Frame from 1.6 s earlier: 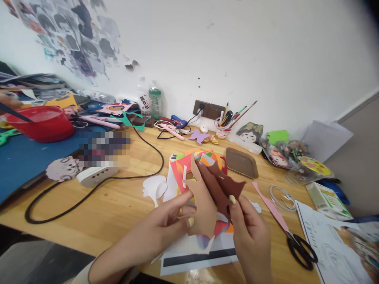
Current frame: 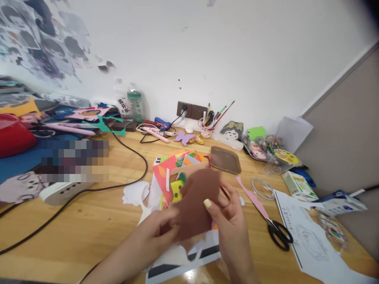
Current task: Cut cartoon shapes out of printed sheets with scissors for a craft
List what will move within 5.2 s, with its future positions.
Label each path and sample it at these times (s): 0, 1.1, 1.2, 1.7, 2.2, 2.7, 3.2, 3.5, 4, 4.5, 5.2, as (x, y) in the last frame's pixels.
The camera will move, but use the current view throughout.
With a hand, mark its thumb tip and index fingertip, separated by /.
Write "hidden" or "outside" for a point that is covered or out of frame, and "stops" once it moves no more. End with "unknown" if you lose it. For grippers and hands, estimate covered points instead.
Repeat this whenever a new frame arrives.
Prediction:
brown paper scraps: (198, 202) (236, 198) stops
white paper offcut: hidden outside (114, 266) (99, 224) (113, 225) (115, 217) (108, 215) (105, 213) (101, 207) (99, 204) (115, 213)
stack of colored paper scraps: (178, 180) (186, 184) (184, 185) (188, 184) (188, 184) (187, 183) (194, 182) (194, 182) (186, 185) (182, 183) (186, 183)
pink sheet with cut-out holes: hidden hidden (172, 187) (184, 184) (183, 185) hidden hidden hidden hidden hidden hidden
right hand: (211, 197)/(218, 180) (177, 207)/(184, 185) (185, 202)/(188, 182) (211, 182)/(207, 175) (204, 189)/(203, 175) (201, 194)/(201, 179) (211, 187)/(211, 176) (210, 188)/(209, 175) (208, 187)/(203, 176) (193, 197)/(194, 184) (183, 202)/(189, 188)

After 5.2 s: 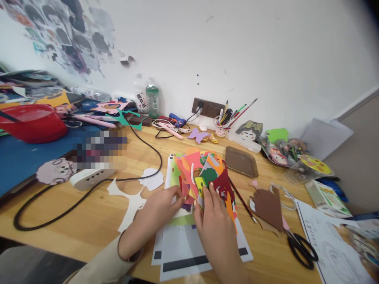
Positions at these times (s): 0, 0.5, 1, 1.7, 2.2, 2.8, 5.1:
white paper offcut: (134, 204) (137, 202) (138, 198) (152, 182) (142, 177) (139, 187) hidden
stack of colored paper scraps: (201, 183) (206, 184) (219, 182) (219, 180) (216, 181) (206, 195) (202, 194)
pink sheet with cut-out holes: hidden (195, 185) (199, 177) (177, 162) (169, 138) (178, 147) (280, 211)
left hand: (181, 195)/(180, 200) (185, 194)/(181, 202) (182, 185)/(183, 190) (151, 168)/(150, 167) (136, 161)/(132, 157) (138, 168)/(133, 167) unknown
right hand: (200, 202)/(204, 188) (226, 190)/(221, 180) (249, 190)/(244, 185) (255, 191)/(254, 183) (247, 190)/(244, 184) (192, 209)/(204, 193) (297, 215)/(301, 216)

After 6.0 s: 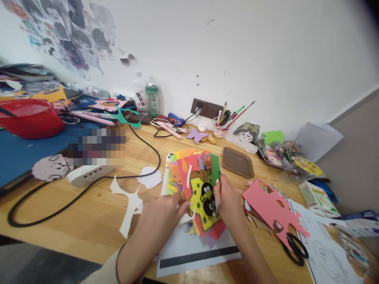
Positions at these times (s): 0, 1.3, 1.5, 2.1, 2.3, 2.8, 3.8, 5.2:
white paper offcut: (133, 204) (145, 206) (154, 207) (144, 202) (154, 206) (147, 202) (155, 205) (137, 203)
stack of colored paper scraps: (198, 189) (201, 192) (201, 187) (204, 192) (202, 190) (204, 187) (198, 183) (204, 183)
left hand: (185, 201)/(179, 205) (193, 211)/(194, 204) (199, 220)/(201, 206) (187, 207)/(187, 200) (199, 220)/(200, 198) (187, 213)/(190, 211) (202, 222)/(206, 206) (176, 208)/(177, 197)
right hand: (219, 182)/(214, 177) (211, 187)/(215, 172) (205, 193)/(215, 170) (225, 185)/(219, 175) (211, 188)/(217, 169) (229, 183)/(220, 175) (205, 190)/(211, 168) unknown

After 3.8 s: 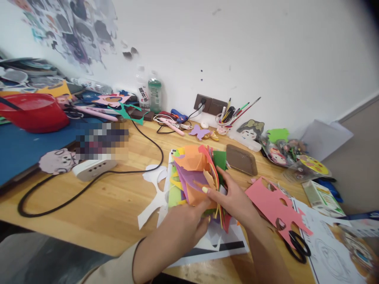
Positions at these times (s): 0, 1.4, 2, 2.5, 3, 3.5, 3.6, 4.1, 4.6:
white paper offcut: (159, 200) (141, 197) (148, 197) (155, 195) (138, 198) (153, 195) (155, 199) (136, 197) (144, 194)
left hand: (205, 218)/(209, 202) (179, 203)/(180, 193) (193, 206)/(192, 185) (201, 209)/(207, 183) (177, 201)/(177, 186) (191, 201)/(195, 178) (191, 203)/(195, 180) (173, 199)/(175, 185) (183, 200)/(186, 179)

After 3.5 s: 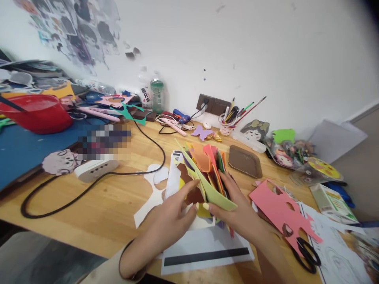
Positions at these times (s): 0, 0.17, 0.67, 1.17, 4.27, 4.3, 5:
white paper offcut: (155, 199) (156, 202) (138, 200) (145, 197) (213, 242) (218, 261) (182, 209)
stack of colored paper scraps: (207, 181) (205, 180) (203, 180) (204, 180) (211, 168) (211, 168) (205, 191)
left hand: (194, 205)/(198, 181) (194, 207)/(198, 183) (175, 202)/(177, 187) (185, 204)/(189, 182) (214, 199)/(224, 203) (210, 194)/(220, 198) (180, 164)/(188, 159)
right hand: (207, 202)/(216, 170) (206, 205)/(215, 174) (215, 197)/(219, 174) (216, 196)/(220, 174) (189, 210)/(187, 211) (189, 210)/(187, 211) (190, 245)/(193, 238)

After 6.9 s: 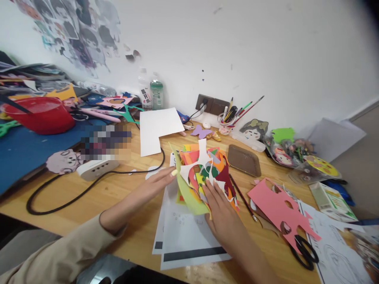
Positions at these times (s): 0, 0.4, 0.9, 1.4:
white paper offcut: (203, 160) (206, 157) (211, 156) (196, 160)
right hand: (212, 210)/(202, 186) (213, 203)/(207, 182) (215, 199)/(210, 180) (186, 233)/(198, 187)

